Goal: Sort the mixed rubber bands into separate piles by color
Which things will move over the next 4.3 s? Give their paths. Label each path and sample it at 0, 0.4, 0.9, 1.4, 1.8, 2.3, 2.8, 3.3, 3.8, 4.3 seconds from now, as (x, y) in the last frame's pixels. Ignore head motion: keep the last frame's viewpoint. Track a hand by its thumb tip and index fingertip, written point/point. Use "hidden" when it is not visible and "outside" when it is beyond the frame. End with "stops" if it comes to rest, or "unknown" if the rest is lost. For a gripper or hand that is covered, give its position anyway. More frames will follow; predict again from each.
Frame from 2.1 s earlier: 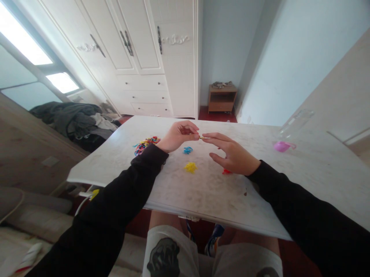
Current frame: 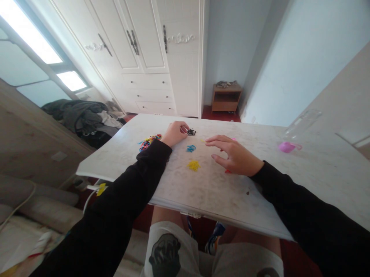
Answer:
yellow rubber band: (206, 142) (199, 156) (196, 161) hidden hidden hidden hidden hidden hidden hidden
left hand: (186, 135)/(189, 132) (187, 130)/(189, 127) (187, 131)/(190, 129) (173, 133)/(173, 132) (166, 136)/(170, 134) (165, 139)/(168, 135) (163, 139)/(168, 133) (163, 137)/(168, 132) (164, 139)/(167, 134) (163, 136)/(168, 131)
right hand: (213, 155)/(203, 149) (209, 166)/(199, 161) (206, 174)/(194, 166) (210, 159)/(204, 158) (211, 157)/(207, 156) (211, 156)/(207, 156) stops

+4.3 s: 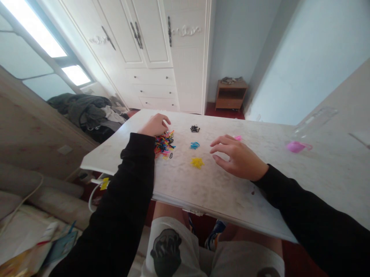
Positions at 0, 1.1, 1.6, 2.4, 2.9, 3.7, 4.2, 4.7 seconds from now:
red rubber band: hidden (171, 125) (206, 131) (211, 138) (220, 144) (227, 156) (236, 164) hidden
blue rubber band: hidden hidden (203, 135) (205, 133) (197, 141) hidden hidden hidden
left hand: (166, 132)/(171, 127) (173, 125)/(175, 121) (208, 132)/(205, 127) (208, 135)/(206, 128) (199, 142)/(201, 136) (197, 138)/(201, 136) stops
right hand: (215, 156)/(211, 157) (215, 155)/(212, 157) (216, 152)/(207, 141) (216, 151)/(207, 144) (222, 145)/(221, 148) (235, 154)/(230, 156) (239, 162)/(235, 164) (239, 162)/(232, 165)

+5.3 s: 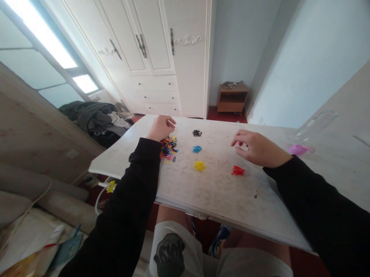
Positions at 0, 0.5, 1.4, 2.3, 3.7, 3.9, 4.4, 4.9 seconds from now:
pink rubber band: hidden hidden hidden hidden (187, 136) (208, 138) (225, 144) (242, 135)
red rubber band: hidden hidden hidden hidden (185, 136) (206, 140) (221, 148) (219, 145)
left hand: (173, 130)/(176, 126) (168, 137)/(171, 132) (170, 147)/(178, 139) (171, 144)/(176, 139) (190, 136)/(189, 126) (211, 139)/(210, 126) (226, 150)/(229, 135) (224, 146)/(223, 135)
right hand: (237, 148)/(233, 149) (235, 149)/(233, 150) (234, 150)/(232, 152) (232, 151)/(231, 153) (231, 150)/(230, 152) (228, 146)/(226, 145) (224, 146)/(224, 147) (245, 134)/(242, 135)

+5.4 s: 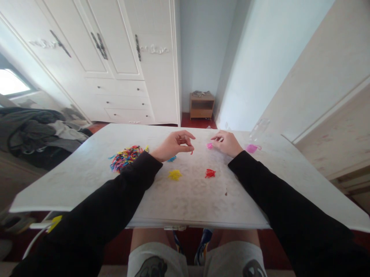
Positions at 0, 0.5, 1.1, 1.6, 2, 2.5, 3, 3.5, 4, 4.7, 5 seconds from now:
red rubber band: (191, 152) (194, 151) (208, 169) hidden hidden hidden hidden hidden hidden hidden hidden
black rubber band: hidden hidden hidden hidden hidden hidden hidden (163, 141) (185, 150) (187, 148) (184, 147)
yellow rubber band: hidden hidden hidden hidden hidden hidden hidden (165, 138) (184, 148) stops
left hand: (194, 150)/(193, 141) (196, 150)/(194, 141) (195, 154)/(194, 145) (178, 145)/(178, 143) (149, 149)/(152, 143) (145, 145)/(153, 139) (148, 146)/(151, 138) (168, 139)/(164, 132) (187, 148)/(183, 141) (189, 147)/(184, 141) (190, 147)/(184, 143)
right hand: (212, 141)/(211, 142) (195, 152)/(196, 154) (210, 167)/(210, 168) (207, 162)/(208, 164) (205, 158)/(207, 161) (204, 158)/(207, 162) (204, 159)/(207, 163) (203, 156)/(205, 160) (196, 162)/(188, 155) (196, 164)/(185, 155) (196, 166)/(181, 153)

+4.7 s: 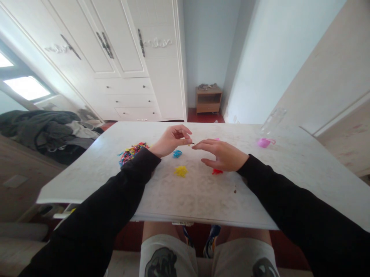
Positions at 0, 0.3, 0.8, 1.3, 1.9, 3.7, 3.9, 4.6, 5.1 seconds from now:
black rubber band: (192, 144) (190, 142) (180, 134) (177, 136) hidden hidden hidden hidden hidden
yellow rubber band: (191, 146) (190, 145) (192, 147) (193, 148) (187, 156) (185, 170) hidden hidden hidden
left hand: (194, 142)/(189, 137) (195, 143)/(190, 138) (184, 133)/(178, 128) (180, 134)/(175, 131) (175, 126)/(172, 126) (140, 144)/(147, 141) unknown
right hand: (202, 160)/(191, 151) (202, 162)/(187, 149) (202, 159)/(190, 152) (202, 159)/(192, 155) (198, 167)/(187, 163) (194, 177)/(189, 179) (194, 177)/(189, 179) (194, 178)/(190, 181) (196, 162)/(188, 155)

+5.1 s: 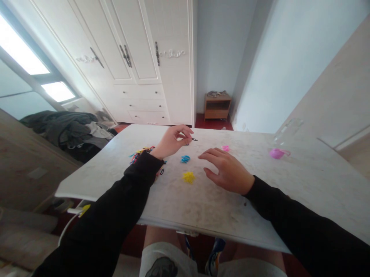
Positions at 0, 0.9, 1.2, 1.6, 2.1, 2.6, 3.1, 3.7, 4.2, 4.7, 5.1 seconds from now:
black rubber band: (195, 139) (190, 131) (185, 137) (184, 141) hidden hidden hidden hidden hidden hidden hidden
red rubber band: (191, 139) (202, 149) (206, 155) (205, 157) (207, 154) (211, 154) (223, 173) hidden hidden hidden hidden
left hand: (193, 139)/(192, 135) (190, 133)/(186, 128) (184, 137)/(182, 134) (182, 138)/(181, 136) (205, 157)/(210, 152) (199, 148)/(198, 151) (195, 146)/(196, 148) (167, 140)/(170, 140) (154, 148)/(161, 144) (158, 142)/(165, 137) (195, 147)/(190, 142)
right hand: (205, 168)/(198, 161) (209, 161)/(200, 153) (208, 159)/(206, 159) (207, 160)/(206, 162) (209, 157)/(208, 159) (215, 155)/(214, 158) (225, 171)/(226, 174) (220, 160)/(220, 165) (218, 162)/(219, 167) (218, 162)/(218, 168) (216, 161)/(210, 161)

